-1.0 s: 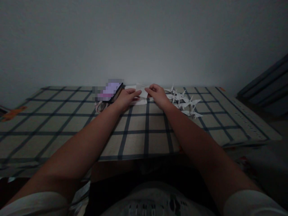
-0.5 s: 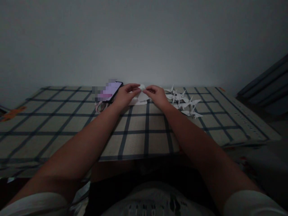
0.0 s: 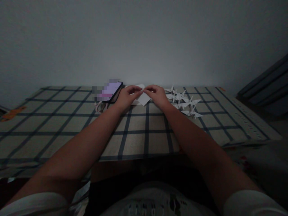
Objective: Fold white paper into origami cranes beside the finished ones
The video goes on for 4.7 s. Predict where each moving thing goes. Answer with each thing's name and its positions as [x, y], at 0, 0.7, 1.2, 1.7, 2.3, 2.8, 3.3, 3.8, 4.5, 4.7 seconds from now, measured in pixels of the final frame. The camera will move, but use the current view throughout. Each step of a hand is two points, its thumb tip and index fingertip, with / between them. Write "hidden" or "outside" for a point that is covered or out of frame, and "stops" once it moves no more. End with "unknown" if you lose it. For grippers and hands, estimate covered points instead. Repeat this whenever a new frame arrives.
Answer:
partly folded white origami paper: [144, 98] [142, 99] [142, 99] [142, 97] [142, 94] [142, 94] [140, 92] [144, 90] [141, 92] [141, 93]
left hand: [143, 93]/[141, 91] [141, 92]/[141, 92] [142, 93]/[141, 93] [141, 90]/[140, 89] [141, 90]/[139, 91] [141, 90]/[139, 93] [136, 87]/[134, 91] [142, 92]/[139, 95] [138, 89]/[138, 87] [139, 89]/[138, 86]
right hand: [143, 90]/[144, 91] [143, 92]/[142, 92] [143, 92]/[143, 93] [142, 92]/[143, 93] [143, 90]/[144, 92] [140, 95]/[141, 96] [144, 93]/[142, 89] [145, 89]/[148, 92] [144, 91]/[145, 94] [143, 90]/[146, 95]

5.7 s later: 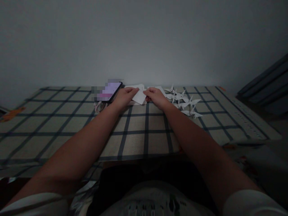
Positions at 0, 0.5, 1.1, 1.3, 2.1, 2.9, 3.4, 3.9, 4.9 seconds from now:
right hand: [143, 92]/[146, 96] [144, 89]/[147, 93] [142, 93]/[145, 94] [143, 91]/[146, 94] [143, 90]/[147, 95] [145, 93]/[146, 95] [147, 95]/[144, 93] [142, 91]/[147, 97] [144, 91]/[147, 96]

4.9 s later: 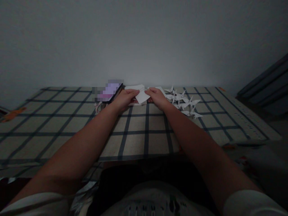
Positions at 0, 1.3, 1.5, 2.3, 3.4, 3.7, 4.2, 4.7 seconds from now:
left hand: [140, 91]/[141, 94] [137, 94]/[142, 88] [138, 94]/[142, 88] [139, 95]/[142, 87] [137, 92]/[136, 90] [138, 92]/[136, 90] [140, 92]/[137, 91] [143, 95]/[142, 93]
right hand: [144, 92]/[148, 96] [146, 90]/[149, 94] [146, 90]/[149, 95] [146, 88]/[150, 94] [138, 94]/[141, 88] [140, 94]/[139, 90] [141, 93]/[140, 91] [143, 93]/[142, 93]

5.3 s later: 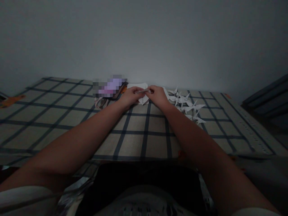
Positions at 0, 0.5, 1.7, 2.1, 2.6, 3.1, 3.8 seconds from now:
partly folded white origami paper: [143, 97] [143, 96] [140, 92] [142, 93] [143, 94] [140, 92] [142, 93]
right hand: [146, 93]/[145, 93] [146, 92]/[143, 91] [141, 90]/[140, 89] [142, 91]/[142, 92] stops

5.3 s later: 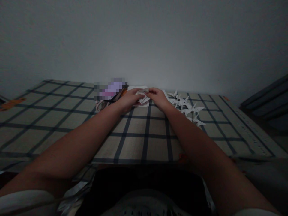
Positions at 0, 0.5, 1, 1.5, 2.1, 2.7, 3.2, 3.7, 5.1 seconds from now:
left hand: [146, 97]/[147, 93] [147, 98]/[148, 93] [147, 100]/[148, 93] [145, 101]/[148, 94] [146, 94]/[144, 86] [144, 91]/[144, 91] [144, 91]/[143, 92] [144, 90]/[143, 92] [143, 90]/[142, 86]

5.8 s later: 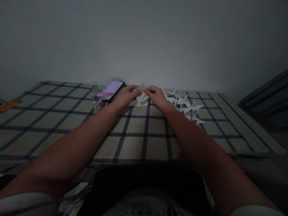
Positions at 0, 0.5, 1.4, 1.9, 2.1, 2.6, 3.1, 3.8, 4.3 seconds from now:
left hand: [142, 93]/[142, 90] [142, 90]/[141, 91] [142, 91]/[141, 91] [142, 93]/[142, 93] [142, 95]/[142, 94] [144, 96]/[143, 96] [142, 94]/[141, 94] [143, 92]/[143, 92] [139, 85]/[143, 88]

